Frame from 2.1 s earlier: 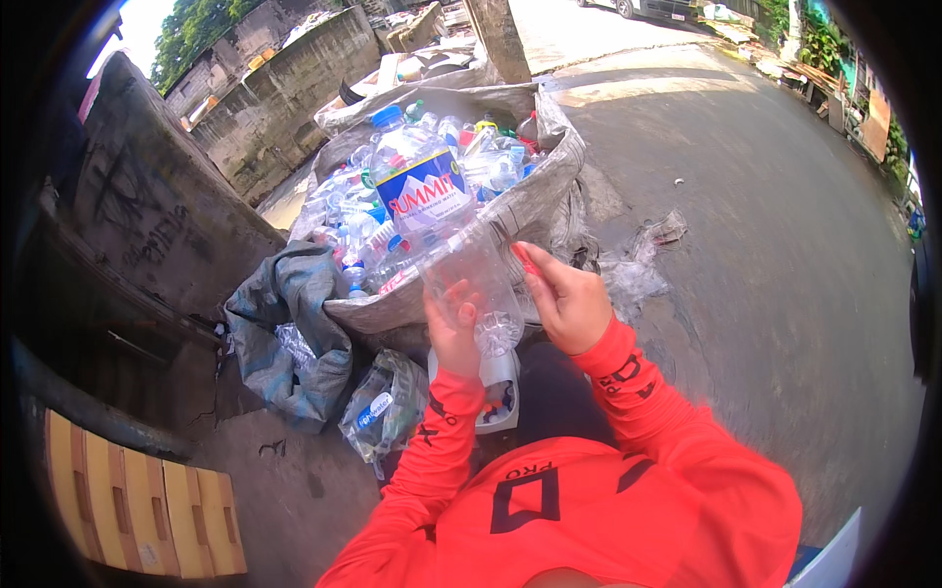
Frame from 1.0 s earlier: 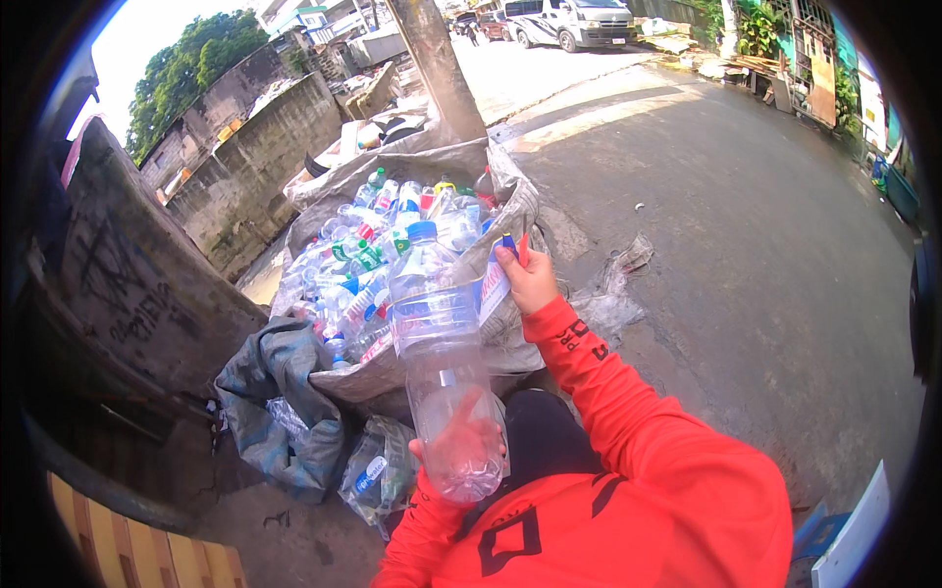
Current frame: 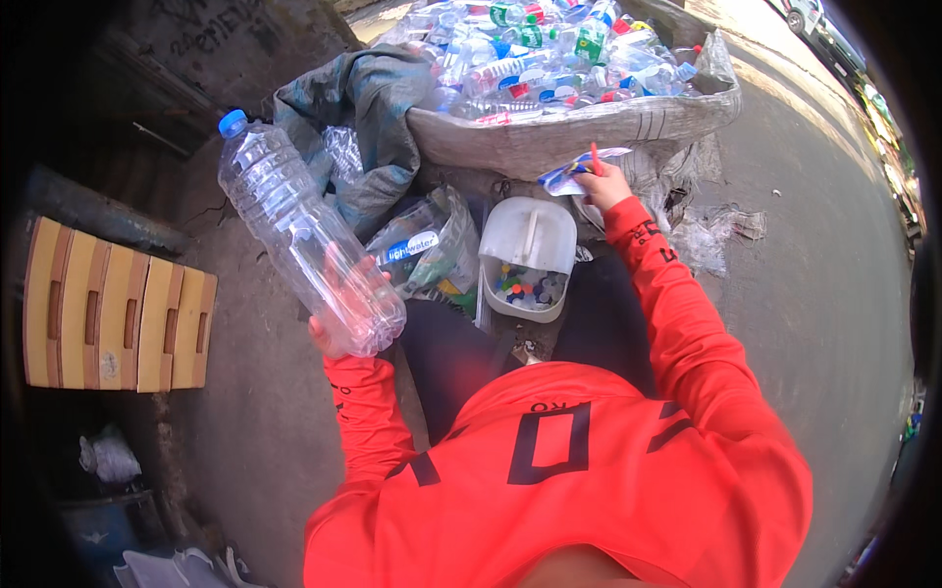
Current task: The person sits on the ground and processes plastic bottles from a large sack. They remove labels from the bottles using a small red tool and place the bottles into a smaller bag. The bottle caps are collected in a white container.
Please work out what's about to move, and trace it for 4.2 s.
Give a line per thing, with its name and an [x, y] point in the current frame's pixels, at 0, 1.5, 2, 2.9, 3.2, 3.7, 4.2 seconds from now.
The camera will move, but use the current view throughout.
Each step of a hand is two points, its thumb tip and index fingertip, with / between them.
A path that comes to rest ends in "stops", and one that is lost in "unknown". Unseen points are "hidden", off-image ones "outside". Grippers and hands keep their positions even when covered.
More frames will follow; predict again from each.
clear Summit water bottle: [311, 238] [383, 212] [431, 293] [488, 185] [526, 194] [540, 170] [497, 109]
blue bottle cap: [233, 123] hidden [529, 165] hidden hidden hidden hidden
small red cutter knife: [596, 159] [424, 116] [537, 139] [541, 226] [577, 214] [582, 206] [528, 190]
left hand: [307, 325]/[334, 252] [356, 283]/[318, 234] [340, 322]/[418, 327] [492, 245]/[483, 222] [519, 246]/[523, 235] [525, 238]/[516, 219] [447, 167]/[489, 171]
right hand: [574, 174]/[570, 172] [421, 132]/[451, 154] [525, 186]/[511, 177] [517, 256]/[518, 238] [547, 237]/[548, 237] [553, 223]/[556, 226] [522, 194]/[536, 197]

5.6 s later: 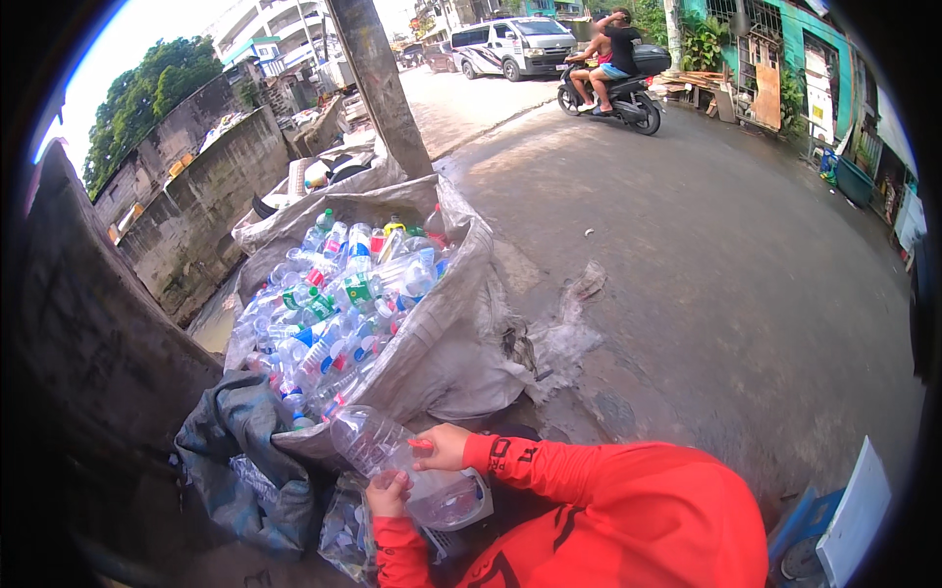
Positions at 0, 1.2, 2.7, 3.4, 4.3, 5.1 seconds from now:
clear Summit water bottle: [405, 467] [417, 459] [259, 477] stops
small red cutter knife: [419, 444] [407, 418] [506, 425] [489, 443] [491, 444] [431, 442]
large red-capped Coca-Cola bottle: hidden hidden hidden hidden [360, 368] [305, 398]
left hand: [400, 470]/[393, 467] [359, 449]/[349, 439] [249, 568]/[256, 533] [419, 576]/outside [361, 397]/[331, 368] [324, 425]/[351, 404]
right hand: [415, 467]/[419, 457] [396, 446]/[396, 433] [498, 442]/[501, 434] [494, 447]/[493, 430] [499, 445]/[501, 434] [422, 411]/[400, 433]

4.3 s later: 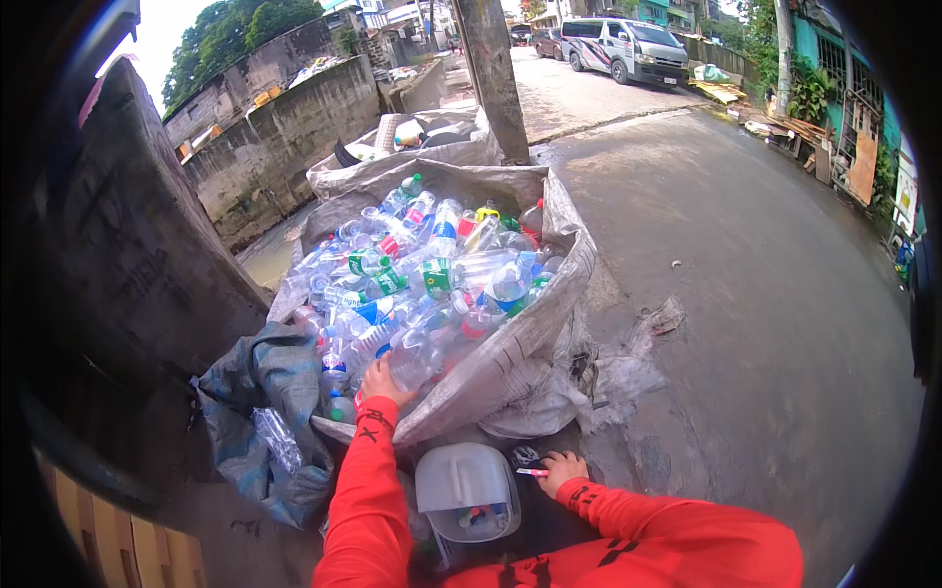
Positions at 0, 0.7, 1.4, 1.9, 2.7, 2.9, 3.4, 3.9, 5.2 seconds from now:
small red cutter knife: [533, 472] [489, 491] [492, 521] [540, 442] [353, 501] [357, 499] [409, 486] [400, 487] hidden
large red-capped Coca-Cola bottle: [417, 360] [354, 416] [373, 489] [311, 509] [310, 493] [311, 494] [325, 481] [340, 485] [393, 499]
red Coca-Cola label: hidden [315, 403] [359, 479] [313, 510] [336, 492] [338, 491] [333, 477] [349, 482] [375, 506]
left hand: [410, 391]/[385, 353] [373, 456]/[413, 444] [273, 461]/[288, 439] [217, 477]/[234, 469] [206, 485]/[225, 469] [210, 491]/[227, 474] [211, 488]/[228, 479] [224, 486]/[242, 478] [260, 472]/[277, 470]
right hand: [540, 476]/[546, 465] [490, 460]/[454, 470] [483, 489]/[457, 511] [537, 440]/[537, 447] [384, 508]/[354, 501] [387, 508]/[357, 500] [452, 487]/[415, 481] [443, 486]/[404, 483] [470, 434]/[461, 427]

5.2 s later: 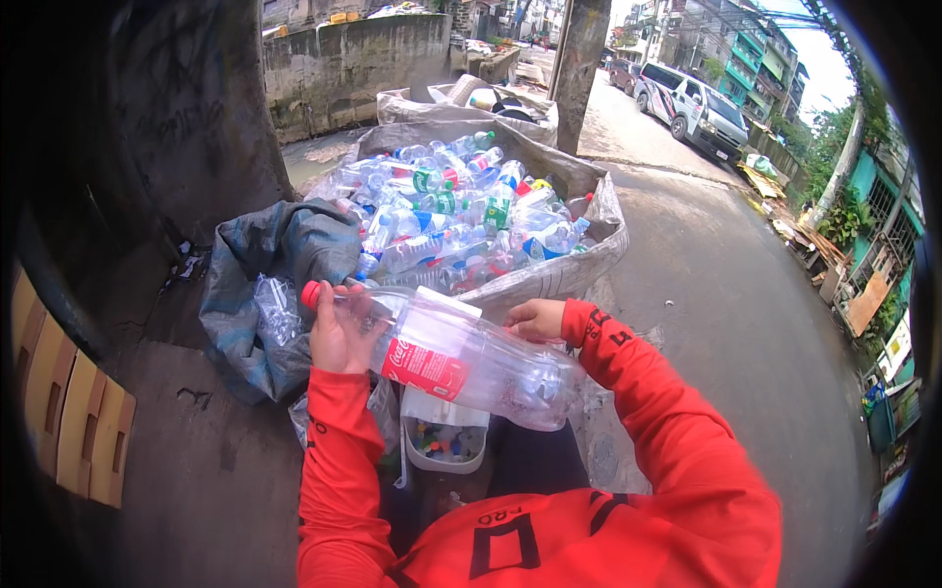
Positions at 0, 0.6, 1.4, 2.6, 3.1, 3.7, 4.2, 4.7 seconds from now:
small red cutter knife: hidden [488, 318] [501, 306] [563, 299] [432, 306] [435, 343] [351, 385] [315, 351]
large red-capped Coca-Cola bottle: [449, 353] [428, 324] [440, 326] [414, 231] [359, 265] [220, 338] [206, 380] [277, 322]
red Coca-Cola label: [427, 356] [436, 320] [450, 323] [435, 305] [391, 330] [419, 357] [346, 409] [322, 420]
red label scrap with barcode: hidden hidden hidden hidden [333, 285] [238, 370] [216, 422] [285, 369]
left hand: [320, 287]/[339, 292] [313, 268]/[330, 277] [343, 271]/[356, 273] [269, 224]/[287, 233] [241, 278]/[261, 282] [155, 425]/[167, 414] [137, 472]/[154, 465] [191, 414]/[209, 398]
right hand: [514, 331]/[502, 327] [506, 315]/[509, 307] [483, 326]/[510, 317] [530, 295]/[520, 281] [401, 311]/[397, 316] [416, 358]/[412, 354] [352, 403]/[336, 394] [287, 371]/[285, 338]

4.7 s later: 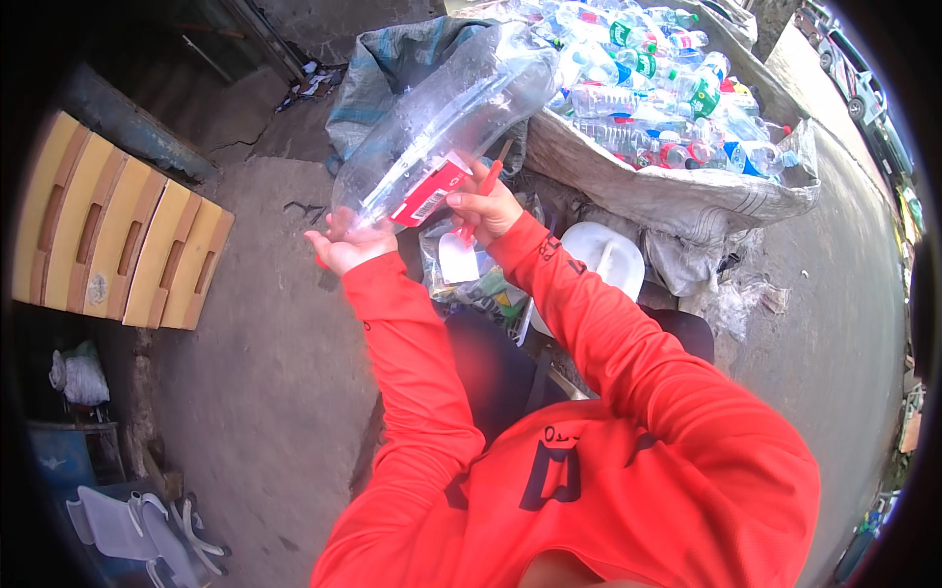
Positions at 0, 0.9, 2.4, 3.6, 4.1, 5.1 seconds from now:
small red cutter knife: [490, 178] [498, 176] hidden [704, 171] [714, 184] [696, 179]
large red-capped Coca-Cola bottle: [439, 135] [450, 117] [365, 151] [660, 139] [662, 147] [666, 137]
red label scrap with barcode: [431, 191] [437, 183] [482, 234] hidden hidden hidden
left hand: [301, 235]/[329, 217] [306, 229]/[334, 208] [268, 261]/[288, 246] [505, 123]/[533, 132] [519, 130]/[537, 136] [508, 131]/[542, 141]
right hand: [451, 196]/[450, 155] [454, 190]/[453, 179] [501, 213]/[523, 221] [709, 195]/[713, 175] [714, 207]/[719, 184] [706, 206]/[712, 178]

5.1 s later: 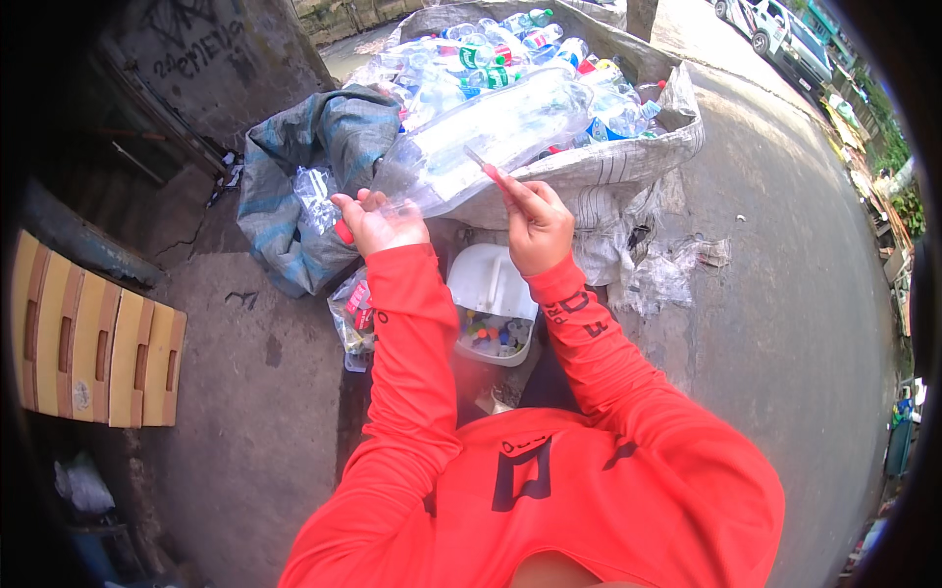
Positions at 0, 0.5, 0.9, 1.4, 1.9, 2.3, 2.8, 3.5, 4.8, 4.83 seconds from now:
small red cutter knife: [492, 173] [470, 191] [460, 204] [458, 186] [471, 178] [455, 191] [450, 190] [474, 172] [494, 163] [487, 168]
left hand: [328, 200]/[360, 197] [331, 208]/[366, 204] [332, 210]/[365, 203] [330, 211]/[362, 204] [332, 210]/[364, 205] [329, 212]/[361, 206] [327, 213]/[359, 206] [324, 216]/[355, 212] [320, 219]/[344, 215] [320, 221]/[344, 217]
right hand: [516, 194]/[503, 166] [504, 198]/[491, 176] [494, 210]/[479, 189] [487, 205]/[472, 183] [496, 199]/[484, 178] [490, 207]/[475, 186] [480, 208]/[465, 190] [505, 185]/[494, 166] stops

